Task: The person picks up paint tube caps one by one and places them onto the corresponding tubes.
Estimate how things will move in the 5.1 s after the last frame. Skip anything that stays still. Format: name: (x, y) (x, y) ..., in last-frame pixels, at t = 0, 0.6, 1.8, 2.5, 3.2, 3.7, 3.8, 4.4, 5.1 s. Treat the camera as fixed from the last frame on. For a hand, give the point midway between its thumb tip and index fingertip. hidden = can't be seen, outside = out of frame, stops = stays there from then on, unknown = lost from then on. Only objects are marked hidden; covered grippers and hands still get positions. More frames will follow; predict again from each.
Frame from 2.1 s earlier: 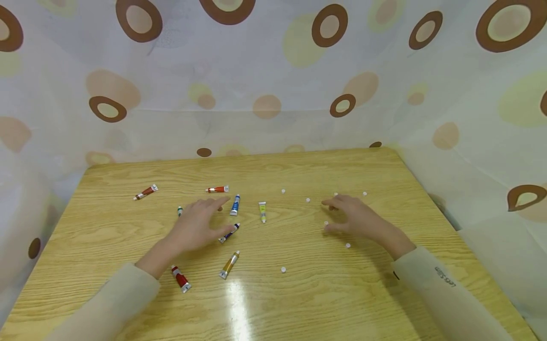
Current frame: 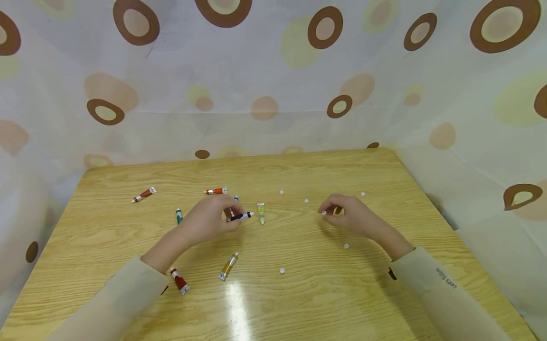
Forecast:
purple paint tube: (241, 217) (249, 212) (261, 216) (267, 220) stops
small white cap: (324, 213) (316, 211) (292, 213) (282, 218) stops
left hand: (249, 219) (258, 215) (270, 218) (275, 222) stops
right hand: (326, 214) (319, 213) (297, 214) (289, 218) stops

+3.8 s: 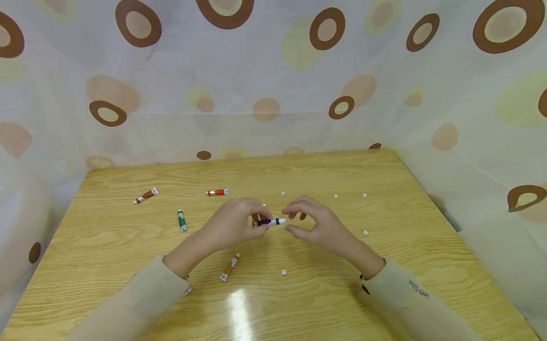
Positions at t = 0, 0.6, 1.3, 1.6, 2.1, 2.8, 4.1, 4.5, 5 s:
purple paint tube: (268, 222) (268, 224) (267, 222) (268, 223) (268, 224) (268, 225) (271, 222) (269, 215) (269, 210)
small white cap: (283, 221) (283, 224) (281, 220) (282, 223) (282, 223) (283, 224) (283, 221) (284, 214) (283, 209)
left hand: (276, 225) (277, 226) (275, 225) (276, 225) (276, 226) (278, 226) (279, 223) (279, 216) (276, 210)

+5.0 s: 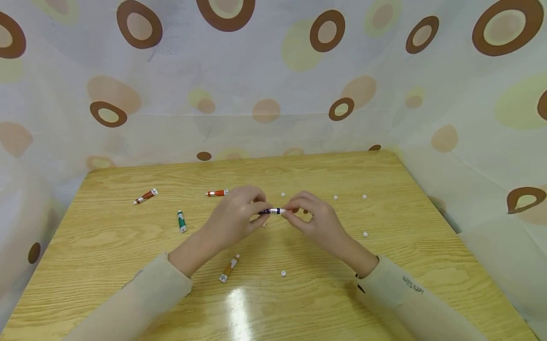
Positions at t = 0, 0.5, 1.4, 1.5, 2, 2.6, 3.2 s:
purple paint tube: (269, 211) (263, 198) (255, 178) (255, 178) (255, 180) (256, 185) (256, 186)
small white cap: (283, 210) (276, 198) (266, 177) (265, 177) (265, 180) (265, 185) (265, 186)
left hand: (276, 211) (271, 198) (264, 180) (264, 181) (264, 182) (264, 187) (264, 187)
right hand: (289, 213) (291, 209) (297, 197) (297, 196) (292, 193) (288, 195) (287, 197)

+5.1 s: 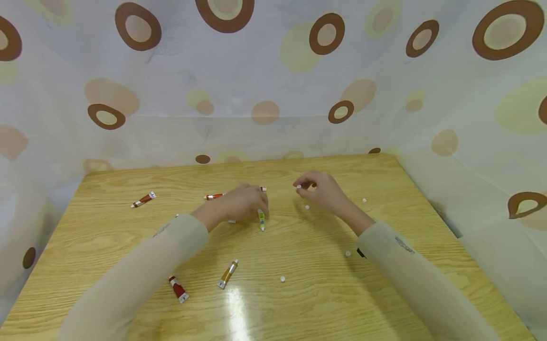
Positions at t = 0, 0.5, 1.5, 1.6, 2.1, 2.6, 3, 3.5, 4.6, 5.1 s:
yellow paint tube: (262, 220) (262, 223) (265, 211) (265, 209) (262, 204) (258, 204) (257, 211) (262, 216) stops
small white cap: (298, 187) (300, 193) (301, 197) (302, 198) (300, 201) (292, 205) (284, 211) (277, 215) stops
left hand: (270, 217) (269, 223) (272, 212) (271, 210) (269, 206) (266, 207) (267, 213) (270, 218) stops
right hand: (300, 188) (301, 194) (304, 198) (304, 199) (303, 201) (294, 204) (287, 210) (283, 215) stops

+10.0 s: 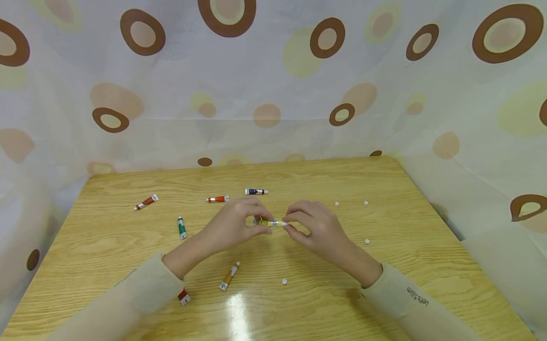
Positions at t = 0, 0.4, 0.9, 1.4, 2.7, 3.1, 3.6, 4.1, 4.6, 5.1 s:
yellow paint tube: (268, 224) (268, 221) (272, 217) (267, 211) (258, 194) stops
small white cap: (285, 224) (283, 222) (284, 217) (280, 211) (267, 194) stops
left hand: (279, 225) (279, 223) (279, 217) (276, 213) (267, 195) stops
right hand: (290, 221) (289, 219) (290, 219) (289, 212) (312, 202) (312, 205) (312, 210) stops

